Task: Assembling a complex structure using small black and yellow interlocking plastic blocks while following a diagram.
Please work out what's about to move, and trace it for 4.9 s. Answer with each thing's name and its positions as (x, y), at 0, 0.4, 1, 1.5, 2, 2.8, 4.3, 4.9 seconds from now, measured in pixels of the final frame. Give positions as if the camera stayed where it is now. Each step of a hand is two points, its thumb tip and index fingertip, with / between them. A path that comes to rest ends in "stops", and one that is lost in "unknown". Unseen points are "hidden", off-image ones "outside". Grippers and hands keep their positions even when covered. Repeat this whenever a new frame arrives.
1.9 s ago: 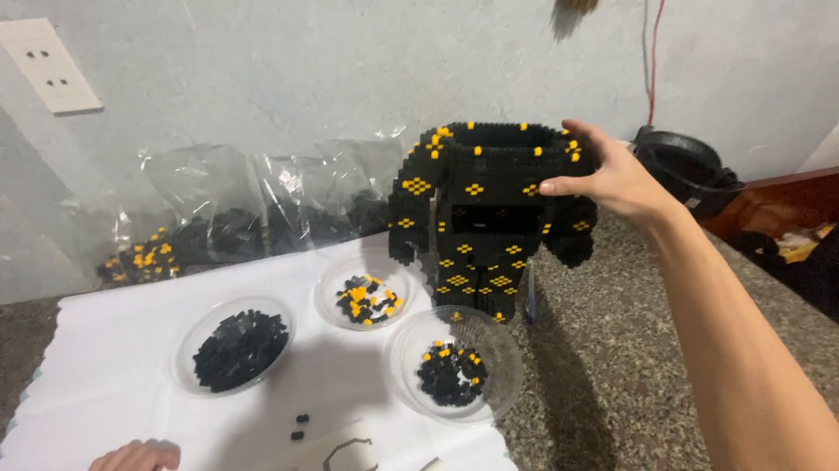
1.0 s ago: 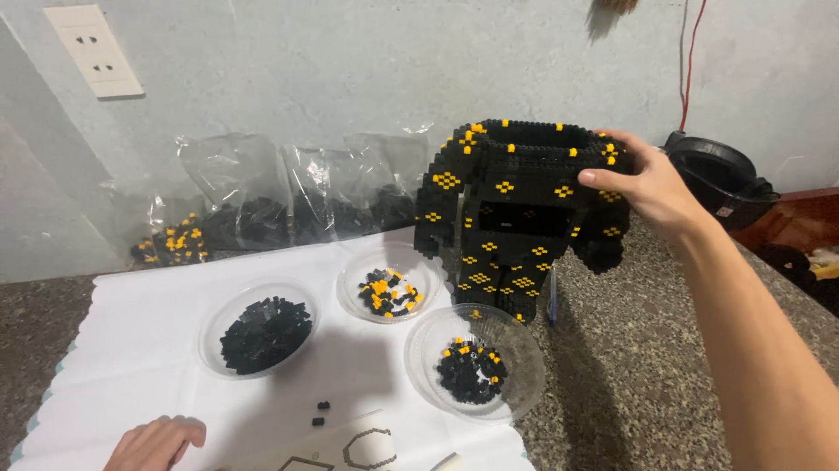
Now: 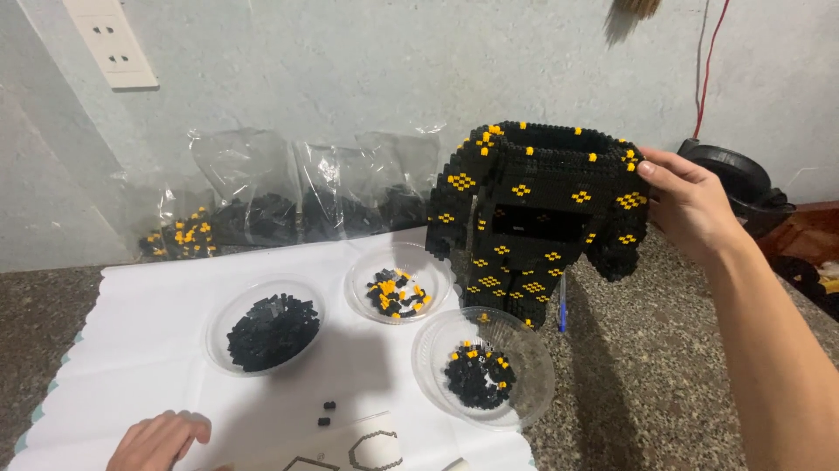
black and yellow oval ring of blocks: (556, 143) (556, 143) (556, 143) (556, 143) (556, 143) (550, 105) (308, 425) outside
left hand: (239, 458)/(203, 450) (234, 462)/(203, 454) (232, 466)/(202, 451) (234, 470)/(203, 450) outside/(203, 451) (234, 470)/(206, 450) (196, 456)/outside (193, 449)/outside
right hand: (640, 169)/(634, 153) (637, 177)/(637, 156) (638, 178)/(638, 158) (636, 178)/(638, 158) (554, 195)/(587, 87) (531, 168)/(541, 86) outside/(274, 374) outside/(289, 427)

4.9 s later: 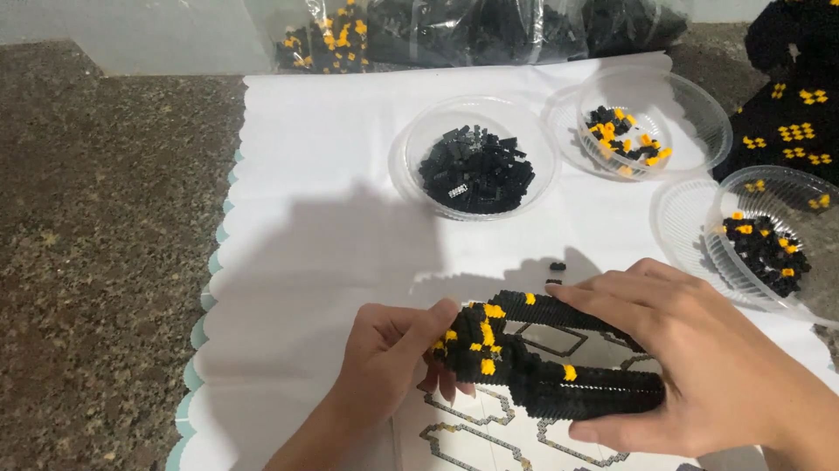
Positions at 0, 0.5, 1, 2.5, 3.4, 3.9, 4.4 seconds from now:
black and yellow oval ring of blocks: (570, 353) (577, 370) (575, 358) (573, 334) (625, 333) (627, 332) (618, 358)
left hand: (452, 303)/(461, 372) (464, 321)/(468, 392) (460, 313)/(469, 381) (459, 377)/(485, 349) (462, 403)/(464, 393) (463, 397)/(470, 394) (474, 401)/(472, 395)
right hand: (572, 435)/(552, 295) (596, 444)/(547, 330) (580, 439)/(556, 292) (569, 339)/(628, 274) (622, 383)/(700, 459) (642, 368)/(715, 442) (633, 348)/(689, 407)

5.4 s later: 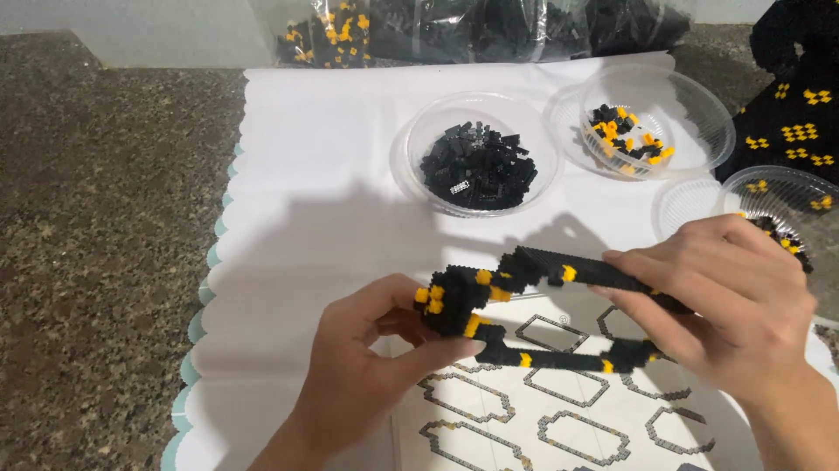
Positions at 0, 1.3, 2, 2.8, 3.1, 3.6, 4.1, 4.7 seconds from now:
black and yellow oval ring of blocks: (564, 311) (579, 320) (581, 323) (585, 324) (588, 327) (596, 352) (606, 376) (619, 381)
left hand: (472, 349)/(452, 317) (450, 287)/(464, 306) (449, 287)/(422, 349) (464, 306)/(487, 327) (471, 320)/(464, 352) (471, 318)/(453, 378) (472, 319)/(478, 401) (476, 322)/(472, 410)
right hand: (603, 283)/(621, 266) (603, 300)/(603, 276) (603, 297)/(602, 275) (612, 293)/(606, 274) (610, 298)/(605, 286) (602, 319)/(596, 312) (597, 336)/(611, 366) (598, 345)/(654, 375)

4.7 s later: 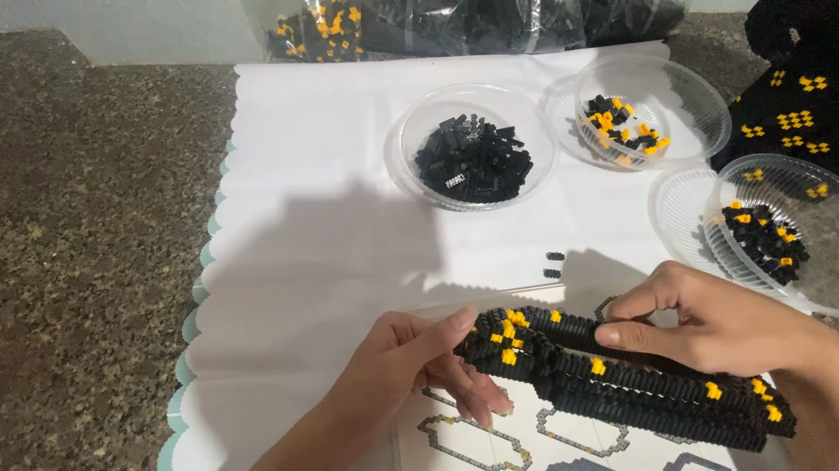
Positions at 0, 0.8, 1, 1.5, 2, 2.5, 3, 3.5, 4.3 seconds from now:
black and yellow oval ring of blocks: (619, 370) (604, 352) (597, 341) (572, 337) (572, 327) (554, 299) (544, 306) (545, 304) (536, 303)
left hand: (473, 314)/(471, 403) (478, 315)/(499, 411) (467, 309)/(498, 323) (461, 295)/(471, 304) (445, 283)/(465, 302) (439, 285)/(460, 275) (423, 267)/(449, 295) (421, 262)/(447, 293) (415, 265)/(442, 277)
right hand: (597, 335)/(653, 363) (605, 310)/(608, 324) (608, 304)/(616, 309) (587, 292)/(619, 315) (612, 287)/(583, 284) (665, 251)/(595, 248) (622, 284)/(579, 253) (619, 285)/(582, 257) (616, 281)/(576, 262)

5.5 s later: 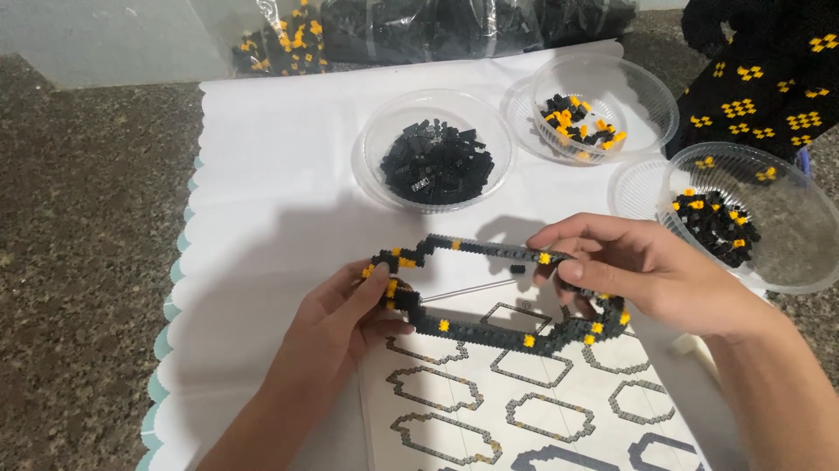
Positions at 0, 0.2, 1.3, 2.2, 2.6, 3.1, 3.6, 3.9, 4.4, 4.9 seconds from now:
black and yellow oval ring of blocks: (496, 294) (501, 308) (502, 313) (512, 308) (517, 301) (520, 273) (526, 266) (527, 267) (524, 268) (534, 311)
left hand: (382, 272)/(403, 270) (378, 264)/(388, 254) (365, 259)/(392, 289) (379, 268)/(412, 287) (390, 278)/(414, 275) (397, 283)/(420, 276) (408, 304)/(431, 276) (435, 358)/(431, 288) (444, 334)/(429, 287) (433, 316)/(440, 305)
right hand: (564, 269)/(530, 255) (560, 268)/(527, 261) (554, 278)/(525, 282) (558, 264)/(546, 289) (558, 254)/(544, 269) (599, 242)/(578, 215) (624, 260)/(613, 215) (635, 266)/(628, 218) (627, 259)/(613, 208) (584, 250)/(576, 261)

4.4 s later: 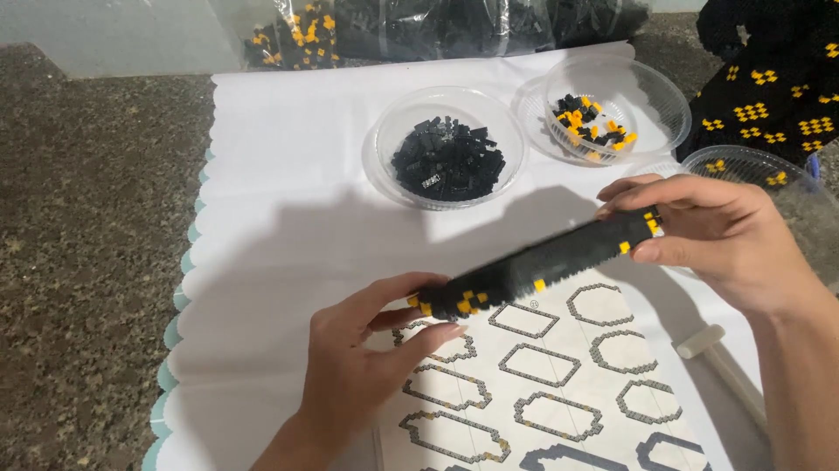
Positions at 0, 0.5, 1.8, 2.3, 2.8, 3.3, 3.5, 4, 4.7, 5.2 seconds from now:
black and yellow oval ring of blocks: (535, 266) (543, 309) (506, 310) (510, 296) (506, 292) (507, 293) (510, 295) (504, 287) (515, 283) (529, 285)
left hand: (454, 329)/(440, 283) (443, 311)/(449, 301) (410, 283)/(404, 283) (409, 279)/(405, 278) (445, 337)/(427, 261) (430, 319)/(418, 272) (428, 318)/(417, 276) (414, 293)/(409, 271) (415, 298)/(387, 308) (414, 301)/(390, 308)
right hand: (637, 260)/(624, 208) (593, 249)/(584, 260) (522, 383)/(497, 250) (516, 358)/(502, 237) (516, 358)/(497, 236) (528, 331)/(510, 225) (563, 255)/(531, 271) (512, 333)/(522, 310) (531, 295)/(539, 308) (550, 292)/(552, 297)

